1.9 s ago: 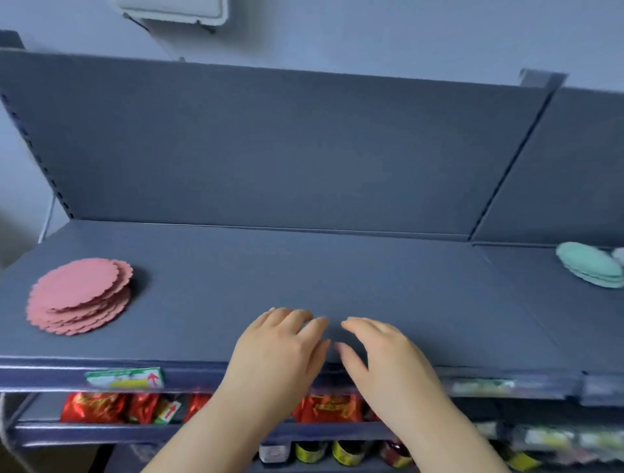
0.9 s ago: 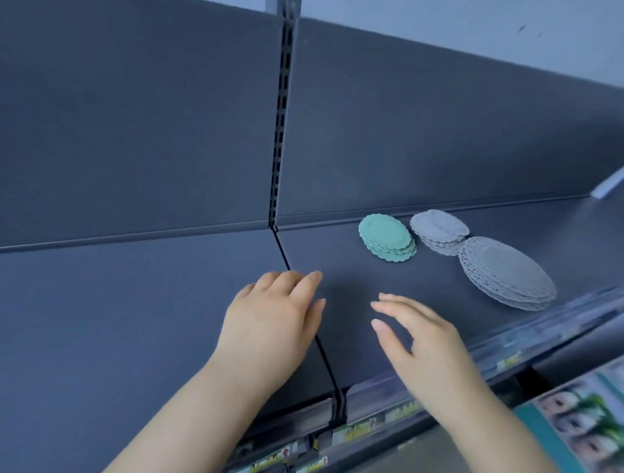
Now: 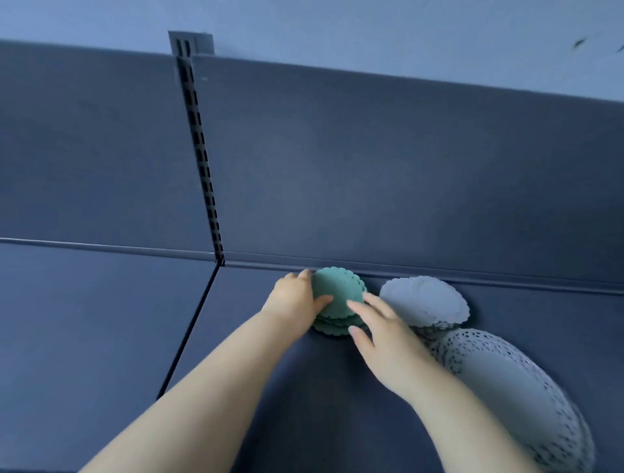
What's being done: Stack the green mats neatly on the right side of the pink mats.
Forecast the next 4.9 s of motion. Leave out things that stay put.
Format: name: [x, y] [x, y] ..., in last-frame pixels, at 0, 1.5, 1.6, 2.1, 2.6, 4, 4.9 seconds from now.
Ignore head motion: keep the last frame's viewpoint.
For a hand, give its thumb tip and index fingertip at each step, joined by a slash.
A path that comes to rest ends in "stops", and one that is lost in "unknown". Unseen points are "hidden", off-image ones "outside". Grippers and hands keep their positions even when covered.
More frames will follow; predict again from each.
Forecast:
stack of green mats: [337, 298] [338, 295] [338, 295] [282, 284] [28, 298] outside outside
left hand: [329, 294]/[309, 273] [341, 298]/[314, 279] [337, 301]/[312, 280] [269, 307]/[258, 280] outside outside outside
right hand: [351, 321]/[345, 293] [358, 336]/[352, 298] [356, 335]/[353, 299] [296, 306]/[312, 265] [20, 319]/[34, 295] outside outside

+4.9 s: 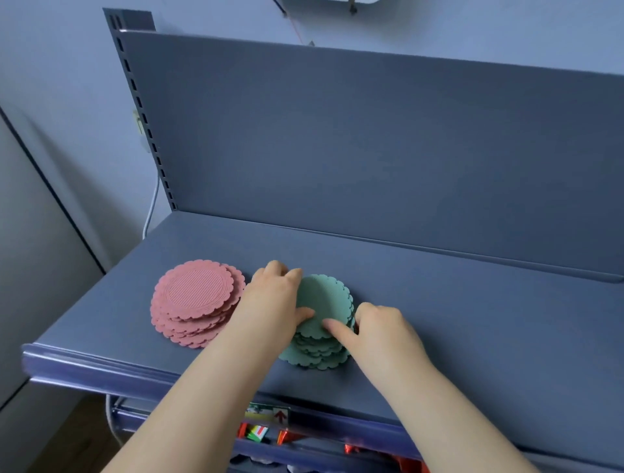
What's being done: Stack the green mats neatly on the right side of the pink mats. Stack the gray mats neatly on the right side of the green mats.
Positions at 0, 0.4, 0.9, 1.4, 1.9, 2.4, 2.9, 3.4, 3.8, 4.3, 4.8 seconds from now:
stack of green mats: [320, 318] [310, 310] stops
left hand: [312, 301]/[301, 262] [427, 358]/[421, 357] outside outside outside outside outside outside outside outside outside
right hand: [324, 315]/[361, 330] [470, 355]/[466, 336] outside outside outside outside outside outside outside outside outside

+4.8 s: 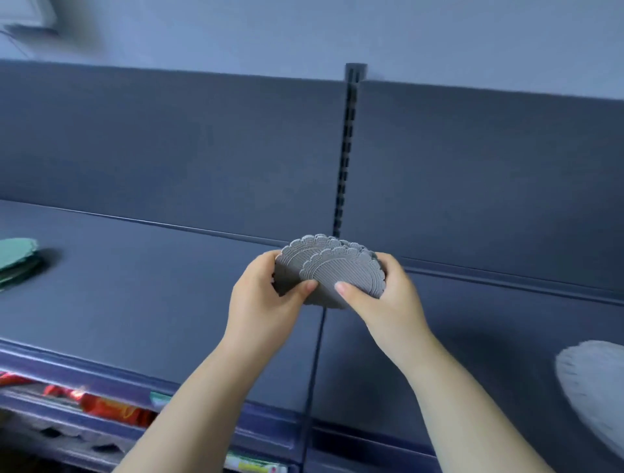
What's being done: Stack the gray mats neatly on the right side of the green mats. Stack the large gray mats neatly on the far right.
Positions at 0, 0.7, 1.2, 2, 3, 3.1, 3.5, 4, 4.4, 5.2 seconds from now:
stack of small gray mats: [329, 271] [190, 276] [104, 277] [82, 288] stops
stack of large gray lace mats: [597, 392] [597, 392] [597, 392] [597, 392] [597, 392] [597, 392] [597, 392] [597, 392] [597, 392] outside
left hand: [314, 281]/[305, 264] [175, 283]/[155, 249] [89, 268]/[86, 241] [68, 293]/[73, 259] [261, 434]/[267, 424] [281, 431]/[284, 424] [317, 365]/[318, 356] [420, 356]/[404, 349] outside/[588, 392] outside/[589, 402]
right hand: [337, 281]/[352, 260] [194, 284]/[210, 275] [101, 274]/[121, 273] [68, 274]/[121, 253] [277, 433]/[301, 386] [298, 434]/[320, 387] [348, 380]/[363, 343] [478, 362]/[481, 335] outside outside

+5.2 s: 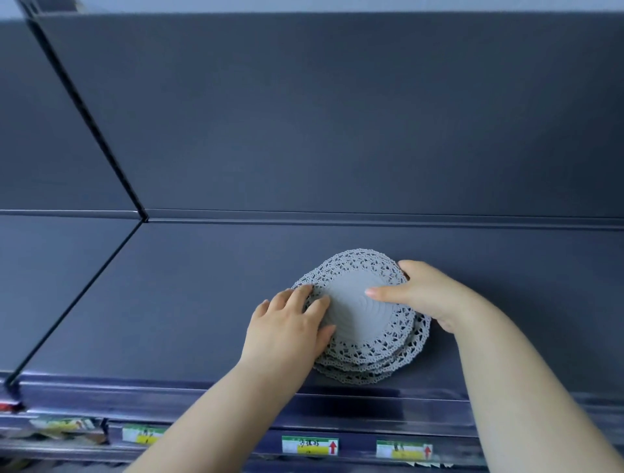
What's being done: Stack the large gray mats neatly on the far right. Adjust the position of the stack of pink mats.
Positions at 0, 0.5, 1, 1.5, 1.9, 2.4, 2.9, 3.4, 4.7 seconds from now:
stack of large gray lace mats: [361, 313] [325, 282] [117, 272] [41, 298] [53, 298] [45, 295] [86, 295] [86, 295] hidden
left hand: [328, 326]/[316, 316] [294, 307]/[257, 248] [50, 263]/[26, 227] outside outside outside outside outside outside
right hand: [361, 294]/[373, 280] [343, 281]/[355, 258] [115, 275]/[140, 264] outside/[35, 249] [1, 291]/[46, 248] outside outside outside outside

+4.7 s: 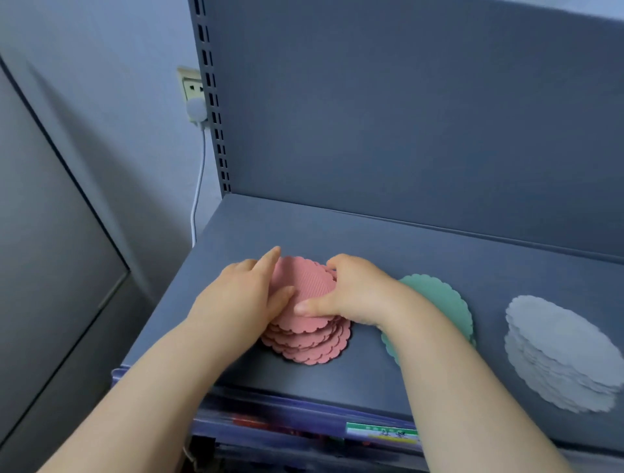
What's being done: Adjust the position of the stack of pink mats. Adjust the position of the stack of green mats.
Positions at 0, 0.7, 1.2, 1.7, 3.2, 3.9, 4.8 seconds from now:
stack of pink mats: [304, 306] [296, 297] [293, 291] [300, 287] [293, 281] [284, 297] [276, 298]
stack of green mats: [436, 312] [436, 312] [436, 312] [436, 312] [436, 312] [436, 312] [438, 332]
left hand: [294, 276]/[278, 230] [296, 288]/[280, 231] [285, 309]/[273, 228] [276, 303]/[276, 251] [276, 277]/[265, 227] [261, 276]/[283, 245] [423, 314]/[405, 276]
right hand: [290, 309]/[323, 272] [286, 312]/[315, 273] [296, 310]/[303, 250] [309, 296]/[331, 239] [307, 283]/[310, 253] [298, 289]/[319, 260] [431, 325]/[443, 321]

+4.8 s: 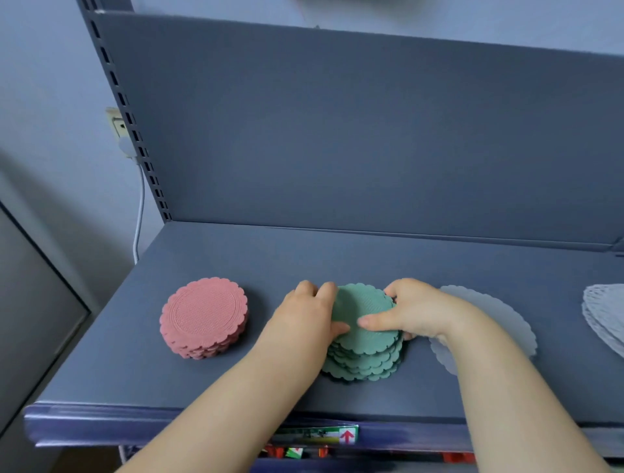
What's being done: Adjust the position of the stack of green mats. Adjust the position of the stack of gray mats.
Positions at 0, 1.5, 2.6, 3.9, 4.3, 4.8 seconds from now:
stack of green mats: [363, 330] [334, 293] [328, 324] stops
left hand: [347, 314]/[332, 280] [323, 296]/[304, 249] [318, 296]/[306, 273] [475, 320]/[453, 273] [474, 325]/[451, 275] [475, 321]/[442, 260]
right hand: [353, 323]/[373, 319] [338, 309]/[341, 249] [338, 304]/[345, 273] [481, 331]/[474, 316] [490, 340]/[478, 317] [487, 324]/[476, 292]

